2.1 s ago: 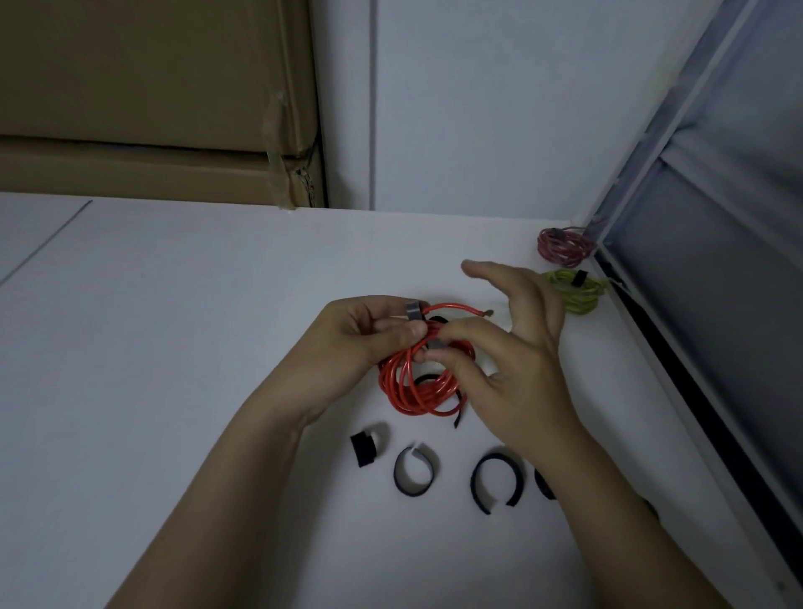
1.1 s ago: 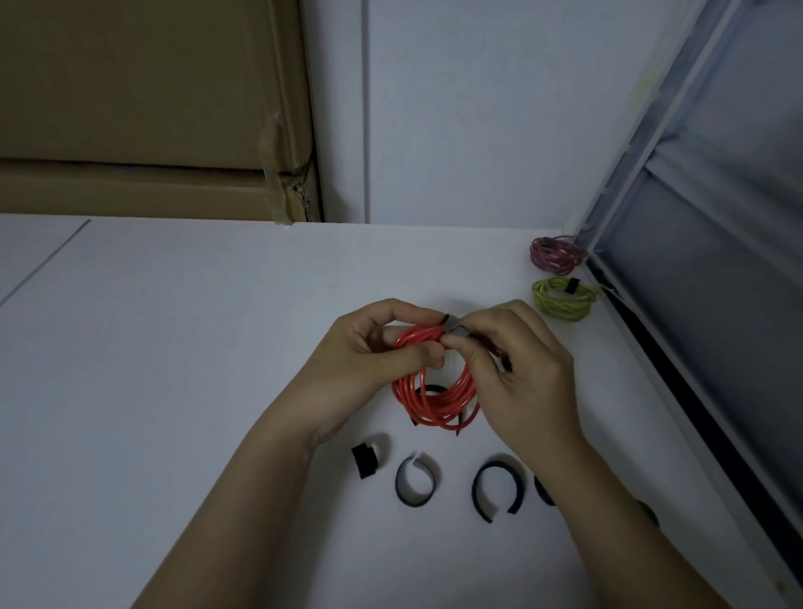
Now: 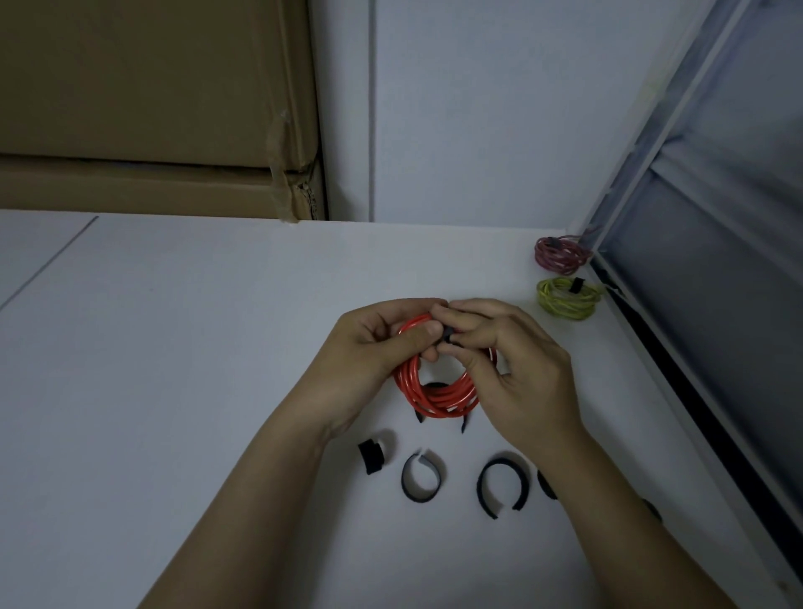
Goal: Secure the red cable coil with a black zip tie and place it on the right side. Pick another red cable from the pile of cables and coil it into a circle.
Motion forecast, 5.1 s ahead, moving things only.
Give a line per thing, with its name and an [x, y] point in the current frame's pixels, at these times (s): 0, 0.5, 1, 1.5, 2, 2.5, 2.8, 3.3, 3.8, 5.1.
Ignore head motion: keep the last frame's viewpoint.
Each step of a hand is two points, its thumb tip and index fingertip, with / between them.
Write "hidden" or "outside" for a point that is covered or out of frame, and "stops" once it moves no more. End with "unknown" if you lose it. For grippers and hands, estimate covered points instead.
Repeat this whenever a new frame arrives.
red cable coil: [440, 369] [434, 373] [447, 383] [446, 374] [442, 352] [446, 344] [501, 333] [517, 248] [494, 256] hidden
gray hook-and-loop cable tie: [448, 334] [439, 334] [464, 339] [460, 333] [452, 320] [455, 299] [502, 272] [508, 212] hidden hidden
left hand: [436, 329]/[454, 308] [435, 331]/[445, 313] [454, 351]/[463, 338] [455, 355]/[455, 294] [449, 335]/[433, 280] [455, 321]/[449, 294] [495, 291]/[497, 289] [512, 216]/[500, 238] [491, 234]/[475, 240] unknown
right hand: [452, 336]/[451, 329] [458, 330]/[446, 334] [470, 327]/[463, 327] [459, 329]/[481, 296] [464, 328]/[439, 291] [462, 301]/[443, 292] [511, 281]/[499, 266] [605, 254]/[587, 245] [596, 247]/[575, 243] outside

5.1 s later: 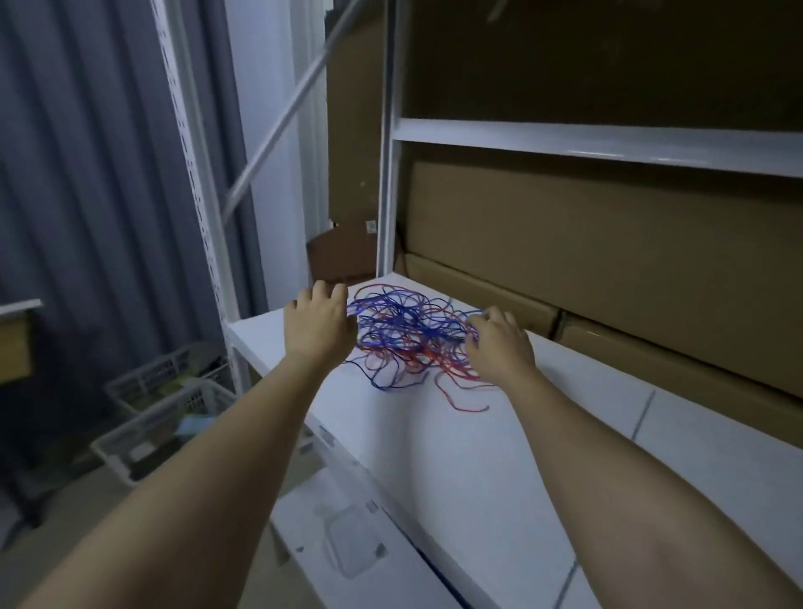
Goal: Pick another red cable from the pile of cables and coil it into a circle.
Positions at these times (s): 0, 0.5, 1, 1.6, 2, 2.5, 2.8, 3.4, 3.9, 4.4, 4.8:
red cable: [420, 354] [420, 354] [420, 354] [420, 354] [416, 348] [415, 310] [438, 257] [461, 152] [449, 169] [455, 177] [455, 95]
left hand: [353, 311]/[340, 291] [327, 264]/[320, 257] [341, 290]/[342, 287] [356, 300]/[359, 299] [368, 295]/[384, 290] [376, 258]/[379, 264] [389, 217]/[394, 214] [404, 122]/[403, 115] [401, 125]/[403, 132] [376, 131]/[382, 126] [382, 133]/[381, 132]
right hand: [471, 333]/[468, 316] [394, 267]/[398, 258] [366, 309]/[371, 301] [396, 285]/[390, 283] [385, 292]/[379, 297] [394, 282]/[388, 288] [395, 251]/[391, 259] [431, 144]/[426, 146] [420, 159]/[412, 170] [423, 219]/[412, 228] [440, 135]/[424, 143]

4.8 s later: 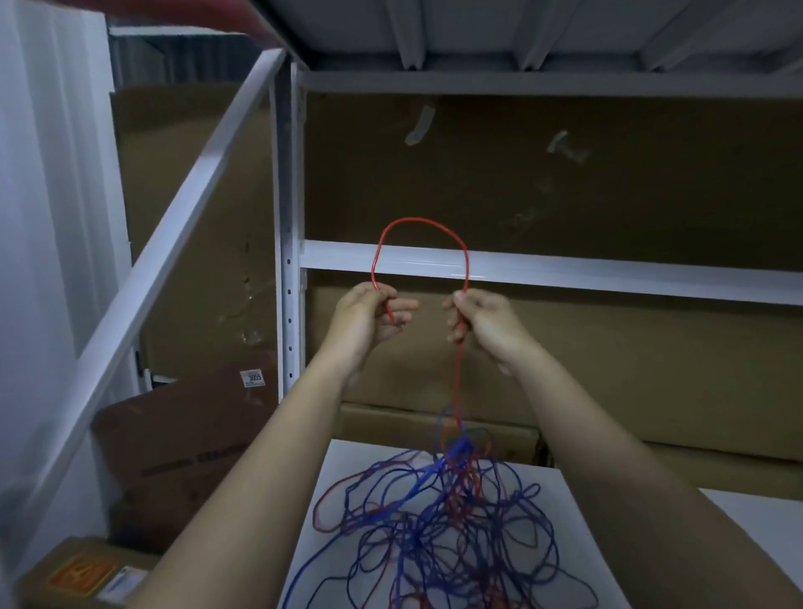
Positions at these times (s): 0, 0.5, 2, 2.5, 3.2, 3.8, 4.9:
red cable: [439, 229] [397, 343] [383, 404] [334, 425] [388, 504] [404, 422] [364, 301]
left hand: [384, 290]/[394, 291] [353, 289]/[370, 292] [378, 390]/[401, 394] [331, 383]/[346, 380] [375, 494]/[337, 512] [355, 422]/[344, 460] [331, 366]/[350, 373]
right hand: [462, 285]/[447, 298] [431, 391]/[441, 411] [408, 418]/[413, 444] [359, 465]/[354, 482] [417, 507]/[417, 518] [464, 455]/[467, 473] [467, 268]/[455, 270]

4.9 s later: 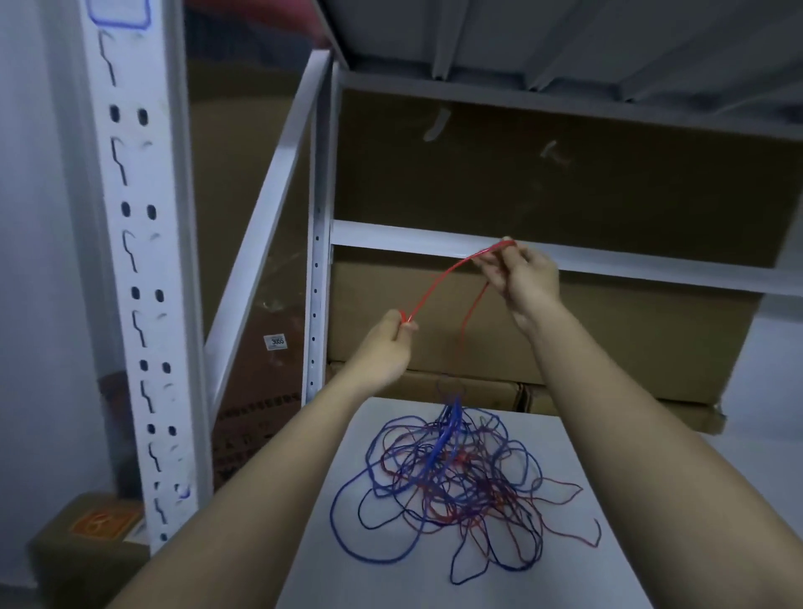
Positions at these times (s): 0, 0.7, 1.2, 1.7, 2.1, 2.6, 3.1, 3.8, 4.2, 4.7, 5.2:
red cable: [452, 269] [398, 313] [409, 328] [415, 348] [404, 379] [411, 369] [394, 343] [405, 416] [395, 297] [388, 316] [333, 321]
left hand: [411, 316]/[417, 322] [369, 280]/[383, 286] [410, 317]/[416, 315] [412, 331]/[419, 329] [403, 362]/[414, 381] [403, 344]/[407, 365] [382, 320]/[398, 314] [418, 389]/[402, 413] [384, 272]/[401, 295] [374, 296]/[391, 310] [314, 291]/[334, 294]
right hand: [501, 250]/[494, 251] [423, 360]/[443, 367] [438, 376]/[433, 377] [449, 402]/[440, 400] [426, 357]/[419, 357] [411, 346]/[408, 357] [403, 406]/[397, 420] [438, 422]/[439, 443] [464, 424]/[463, 444] [495, 343]/[477, 360] [444, 405]/[429, 397]

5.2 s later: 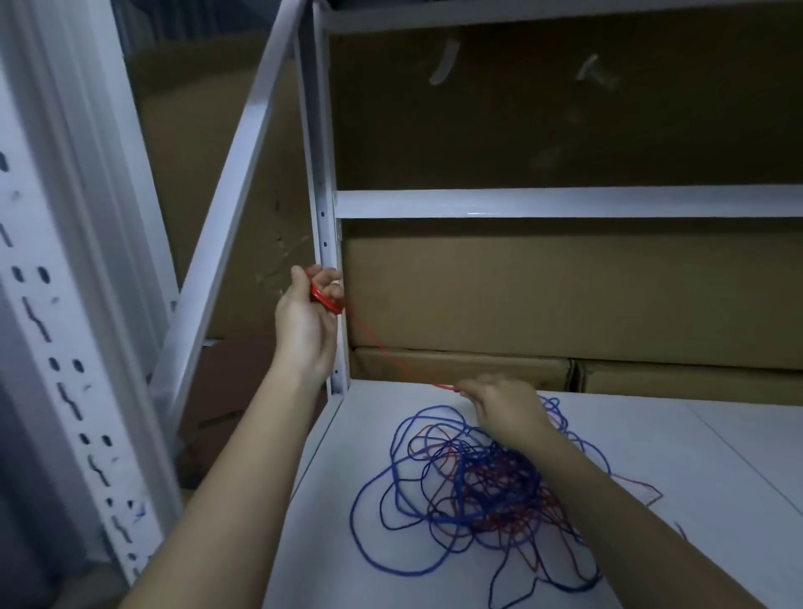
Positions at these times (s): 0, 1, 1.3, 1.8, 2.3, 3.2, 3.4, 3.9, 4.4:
red cable: [327, 300] [426, 417] [419, 391] [397, 358] [440, 419] [426, 381] [442, 384] [464, 384] [504, 378]
left hand: [296, 266]/[319, 268] [419, 387]/[435, 429] [405, 358]/[430, 387] [409, 351]/[420, 355] [457, 416]/[430, 442] [430, 350]/[427, 381] [441, 347]/[439, 381] [458, 366]/[480, 364] [498, 360]/[515, 370]
right hand: [472, 390]/[454, 382] [479, 346]/[472, 355] [454, 367]/[458, 384] [426, 433]/[427, 439] [461, 409]/[462, 415] [478, 369]/[476, 343] [466, 361]/[453, 355] [508, 413]/[479, 393] [524, 383]/[529, 379]

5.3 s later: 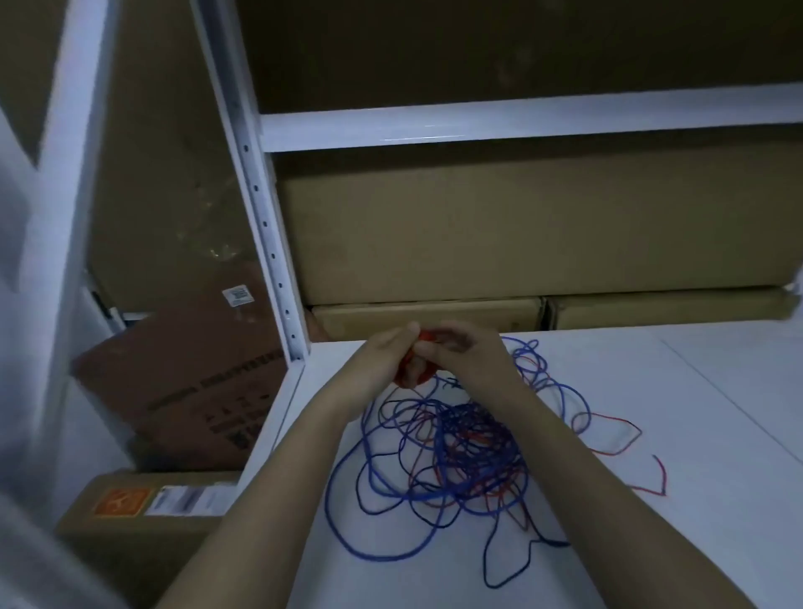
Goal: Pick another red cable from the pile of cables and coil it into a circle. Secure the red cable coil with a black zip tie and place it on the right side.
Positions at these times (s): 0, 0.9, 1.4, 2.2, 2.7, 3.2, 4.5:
red cable: [418, 359] outside outside outside outside outside outside
left hand: [418, 319]/[430, 361] outside outside outside outside outside outside
right hand: [416, 341]/[417, 326] outside outside outside outside outside outside

